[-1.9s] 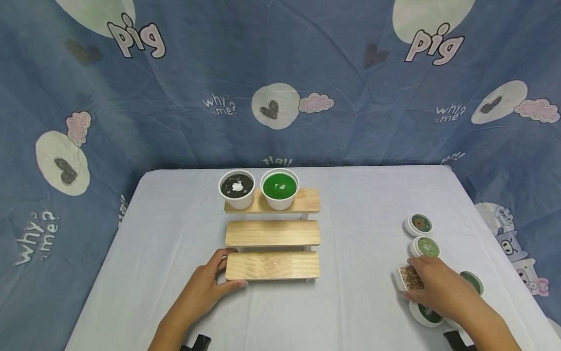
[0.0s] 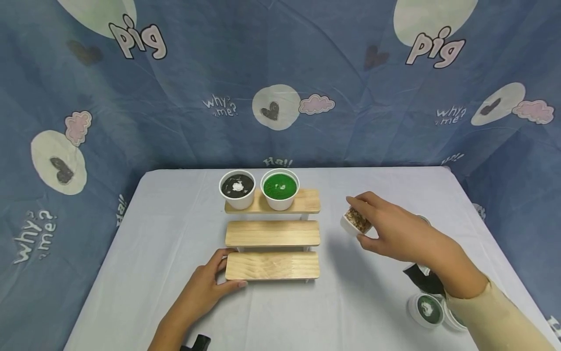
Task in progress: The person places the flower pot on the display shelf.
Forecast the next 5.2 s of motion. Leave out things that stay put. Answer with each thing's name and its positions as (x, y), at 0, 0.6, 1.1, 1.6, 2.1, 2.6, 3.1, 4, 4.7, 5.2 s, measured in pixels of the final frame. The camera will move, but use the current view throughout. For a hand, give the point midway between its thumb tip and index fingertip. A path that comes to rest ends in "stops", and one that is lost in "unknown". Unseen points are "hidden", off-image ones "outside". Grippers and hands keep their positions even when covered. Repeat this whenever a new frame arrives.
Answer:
square white pot with pebbles: (356, 221) (340, 203) (326, 199) (316, 193) (313, 193) stops
right hand: (345, 218) (329, 199) (316, 195) (308, 188) (307, 189) (307, 192) (306, 193) (337, 208) (385, 232) (413, 244)

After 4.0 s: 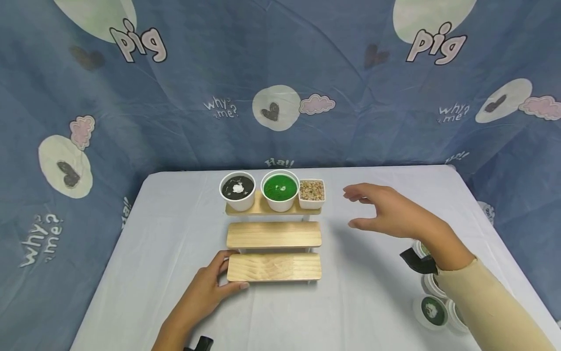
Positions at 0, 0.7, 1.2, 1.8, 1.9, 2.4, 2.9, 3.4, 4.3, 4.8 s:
small round pot with light green top: (420, 248) (420, 248) (420, 248) (420, 248) (420, 248) (428, 249) (428, 249) (426, 247) (400, 245) (365, 243)
right hand: (338, 208) (387, 231) (416, 244) (421, 250) (421, 251) (420, 252) (420, 250) (418, 249) (388, 247) (356, 246)

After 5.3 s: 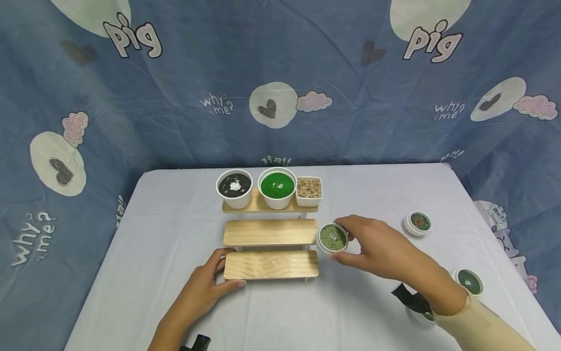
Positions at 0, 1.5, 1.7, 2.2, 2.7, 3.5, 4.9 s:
small round pot with light green top: (332, 238) (262, 238) (252, 237) (240, 231) (238, 231) stops
right hand: (325, 241) (255, 242) (245, 241) (233, 235) (232, 233) (235, 233) (275, 252)

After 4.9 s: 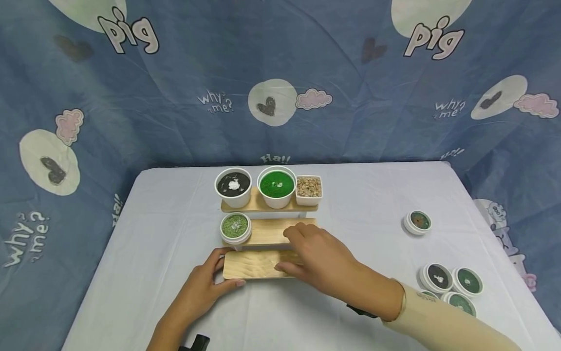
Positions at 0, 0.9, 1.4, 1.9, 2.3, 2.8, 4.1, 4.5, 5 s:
small round pot with black top: (437, 277) (437, 277) (437, 277) (437, 277) (437, 277) (437, 277) (433, 274) (428, 267) (414, 255)
right hand: (275, 252) (328, 262) (357, 262) (387, 264) (410, 266) (417, 270) (419, 275) (415, 264) (399, 253)

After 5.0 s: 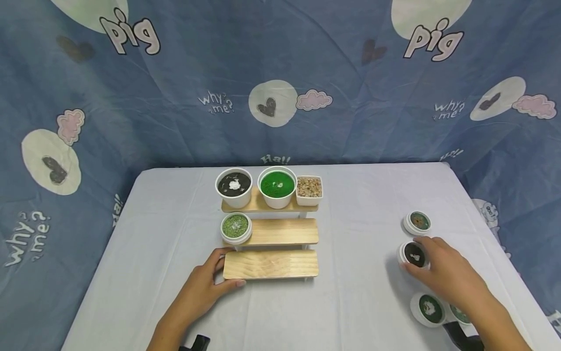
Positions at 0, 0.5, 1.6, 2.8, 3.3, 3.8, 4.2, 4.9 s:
small round pot with black top: (413, 254) (395, 250) (345, 240) (289, 233) (278, 231) (275, 229) stops
right hand: (398, 253) (381, 248) (333, 239) (278, 232) (269, 232) stops

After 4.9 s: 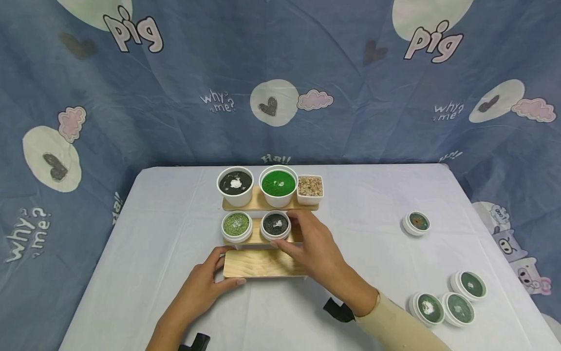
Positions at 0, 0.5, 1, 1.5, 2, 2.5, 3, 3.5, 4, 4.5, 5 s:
small round pot with dark green top: (427, 308) (427, 308) (427, 308) (427, 308) (427, 308) (427, 308) (427, 308) (422, 307) (410, 299) (390, 281) (373, 264)
right hand: (271, 228) (282, 232) (306, 243) (329, 253) (362, 267) (394, 289) (401, 304) (406, 309) (391, 296) (370, 280) (357, 264)

